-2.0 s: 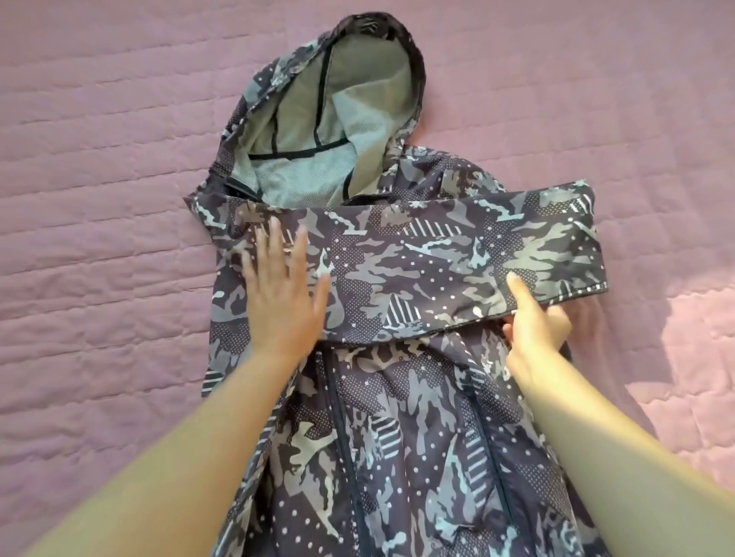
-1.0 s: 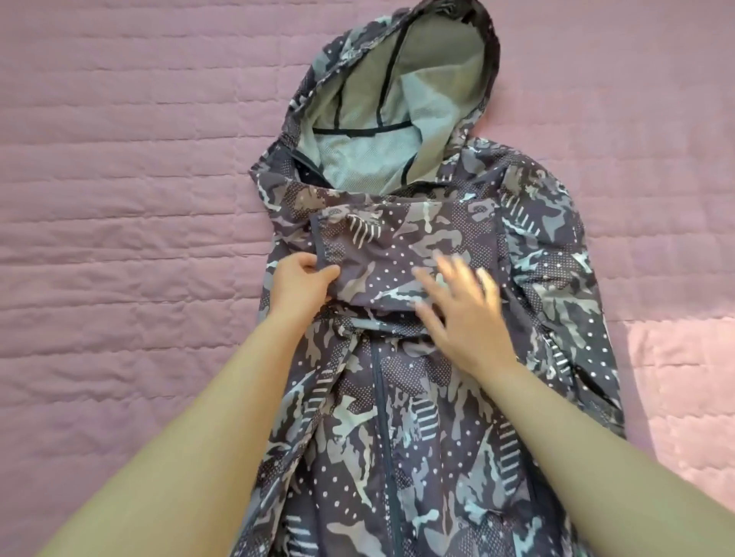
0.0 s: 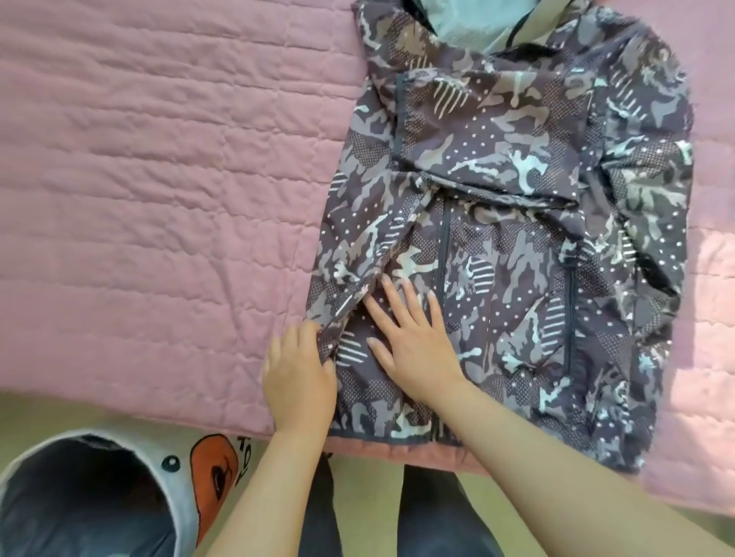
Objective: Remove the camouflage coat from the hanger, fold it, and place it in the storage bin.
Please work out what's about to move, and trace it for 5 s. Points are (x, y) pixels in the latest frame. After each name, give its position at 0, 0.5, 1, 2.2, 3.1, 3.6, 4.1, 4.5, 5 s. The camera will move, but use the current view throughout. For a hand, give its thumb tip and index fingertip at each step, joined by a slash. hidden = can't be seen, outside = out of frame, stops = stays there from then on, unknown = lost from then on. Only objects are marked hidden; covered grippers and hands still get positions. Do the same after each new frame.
camouflage hooded coat: (488, 201) (484, 214) (484, 214) (489, 204) (568, 179) (598, 160) (656, 150) (612, 141) (619, 165)
left hand: (324, 368)/(316, 339) (377, 423)/(376, 375) (351, 414)/(339, 345) (508, 319)/(512, 278) (691, 210)/(692, 169) (686, 200)/(706, 141) outside/(720, 78) (708, 130)/(701, 107) outside/(582, 42)
right hand: (371, 336)/(369, 295) (365, 474)/(344, 428) (385, 259)/(387, 263) (639, 311)/(694, 279) outside outside outside outside (708, 25)/(665, 35)

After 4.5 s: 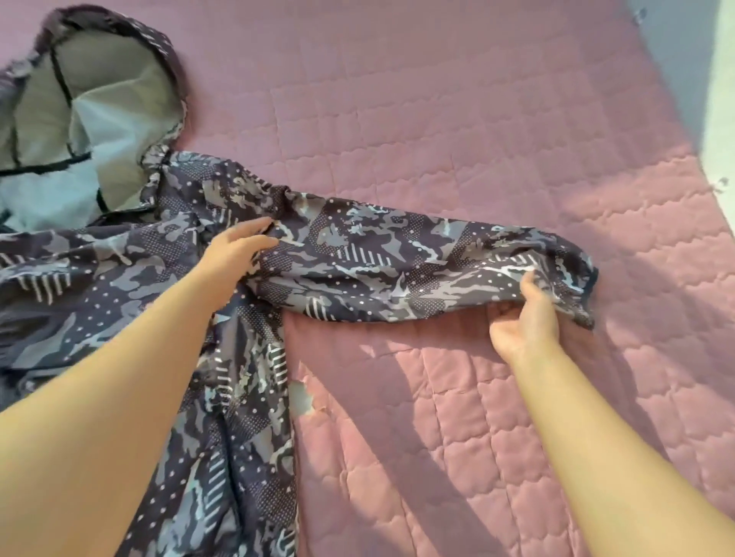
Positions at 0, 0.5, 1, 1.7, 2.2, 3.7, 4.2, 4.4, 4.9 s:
camouflage hooded coat: (132, 310) (8, 400) (55, 384) (63, 358) (91, 363) (59, 390) (42, 378) (34, 366) (25, 362)
left hand: (278, 240)/(277, 216) outside outside (18, 429)/(36, 397) (182, 515)/(221, 450) (128, 351)/(134, 304) outside outside outside
right hand: (518, 263)/(508, 265) outside/(19, 254) outside (215, 399)/(249, 377) (224, 525)/(222, 459) (136, 429)/(167, 379) (50, 396)/(61, 350) outside outside

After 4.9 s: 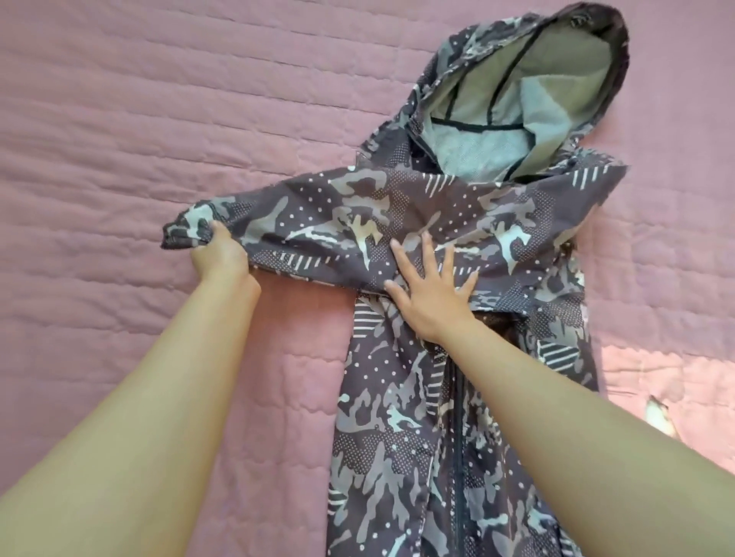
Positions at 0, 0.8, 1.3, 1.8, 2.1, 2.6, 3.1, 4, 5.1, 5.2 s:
camouflage hooded coat: (459, 293) (468, 302) (471, 303) (474, 300) (480, 306) (479, 306) (482, 306) (470, 312) (492, 343) (489, 364)
left hand: (214, 216)/(218, 232) (382, 276)/(358, 218) (392, 251)/(410, 234) (383, 262)/(417, 223) (407, 287)/(419, 228) (403, 287)/(423, 227) (445, 250)/(452, 241) (441, 289)/(414, 223) outside outside
right hand: (387, 277)/(393, 240) (441, 237)/(458, 232) (419, 193)/(417, 199) (526, 250)/(543, 248) (546, 248)/(551, 241) (531, 271)/(532, 265) (573, 256)/(566, 257) (508, 289)/(534, 246) outside outside

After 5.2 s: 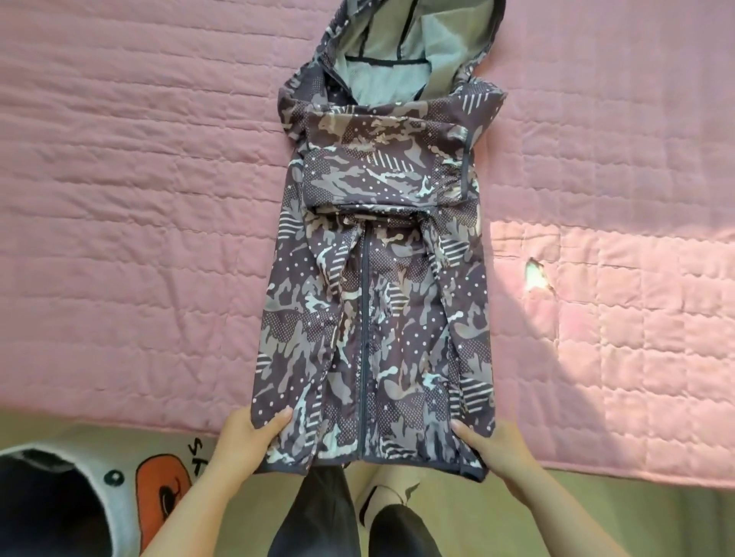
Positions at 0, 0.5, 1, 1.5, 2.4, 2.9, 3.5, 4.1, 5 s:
camouflage hooded coat: (382, 224) (383, 235) (384, 192) (382, 199) (379, 262) (379, 240) (384, 228) (382, 205) (380, 236)
left hand: (290, 411)/(289, 407) (284, 420)/(295, 418) (312, 254)/(301, 245) (331, 322)/(320, 284) (275, 390)/(269, 376) (290, 224)/(283, 198) (361, 95)/(366, 86) (276, 72)/(293, 46) (324, 81)/(320, 67)
right hand: (452, 423)/(458, 429) (479, 413)/(468, 405) (459, 273)/(460, 269) (438, 320)/(449, 286) (454, 404)/(466, 405) (483, 223)/(500, 220) (477, 88)/(481, 85) (509, 90)/(483, 71) (431, 103)/(442, 82)

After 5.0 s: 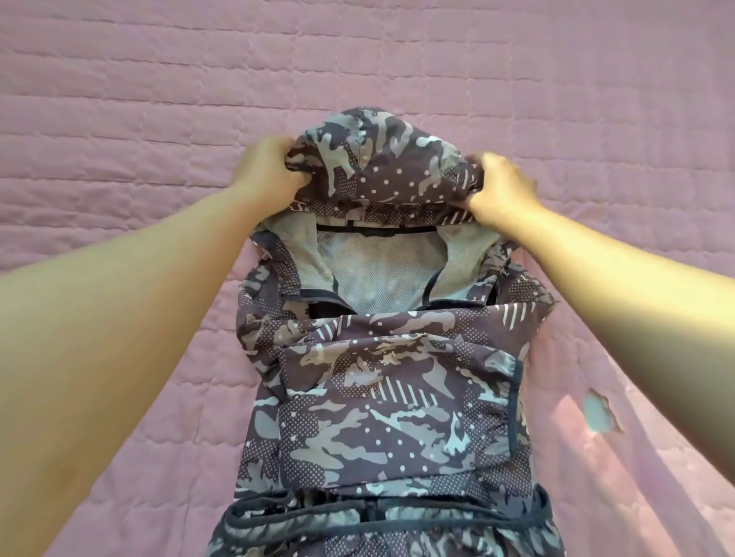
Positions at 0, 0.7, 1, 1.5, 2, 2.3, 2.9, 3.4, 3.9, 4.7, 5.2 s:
camouflage hooded coat: (390, 373) (393, 485) (396, 469) (396, 464) (396, 473) (397, 463) (396, 448) (393, 454) (402, 395) (388, 389) (385, 369)
left hand: (306, 172)/(300, 152) (263, 416)/(273, 406) (259, 504)/(294, 462) (339, 483)/(352, 429) (208, 536)/(297, 499) (214, 527)/(318, 516) (252, 515)/(326, 516) (255, 520)/(328, 477) (256, 396)/(244, 406) (370, 381)/(372, 330) (310, 347)/(276, 304)
right hand: (446, 191)/(459, 162) (564, 402)/(537, 385) (526, 482)/(492, 434) (446, 488)/(430, 431) outside/(499, 517) (549, 531)/(461, 515) (526, 516)/(446, 490) (529, 528)/(448, 489) (531, 384)/(539, 375) (419, 373)/(419, 321) (454, 319)/(500, 281)

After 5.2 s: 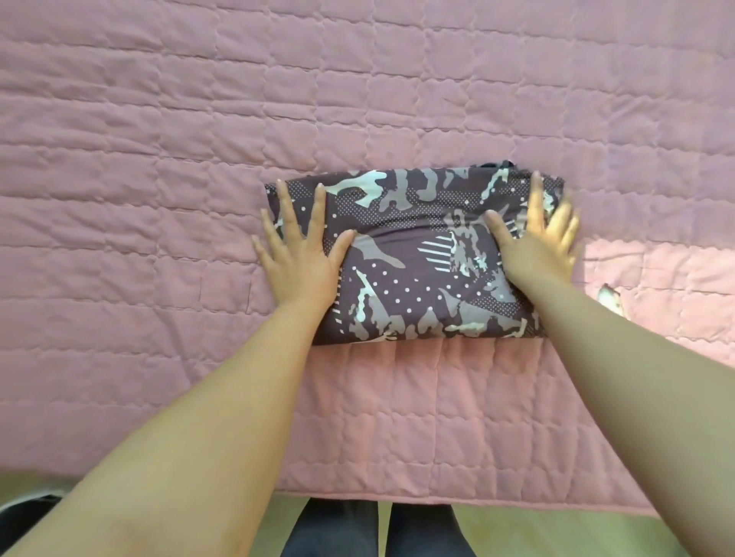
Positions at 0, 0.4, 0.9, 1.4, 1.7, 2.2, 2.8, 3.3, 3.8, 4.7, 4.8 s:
camouflage hooded coat: (419, 255) (421, 258) (358, 401) outside outside outside (115, 529) (87, 550) (138, 508) outside outside
left hand: (349, 232)/(316, 190) (314, 227)/(282, 257) (231, 369)/(261, 384) outside outside outside outside/(145, 556) (139, 525)/(89, 523) (203, 508)/(137, 514) outside outside
right hand: (488, 211)/(538, 175) (510, 221)/(543, 251) (471, 307)/(457, 331) (219, 488)/(251, 488) outside/(81, 553) (17, 546)/(73, 507) (124, 451)/(157, 419) (159, 490)/(98, 505) (199, 451)/(134, 453) outside outside

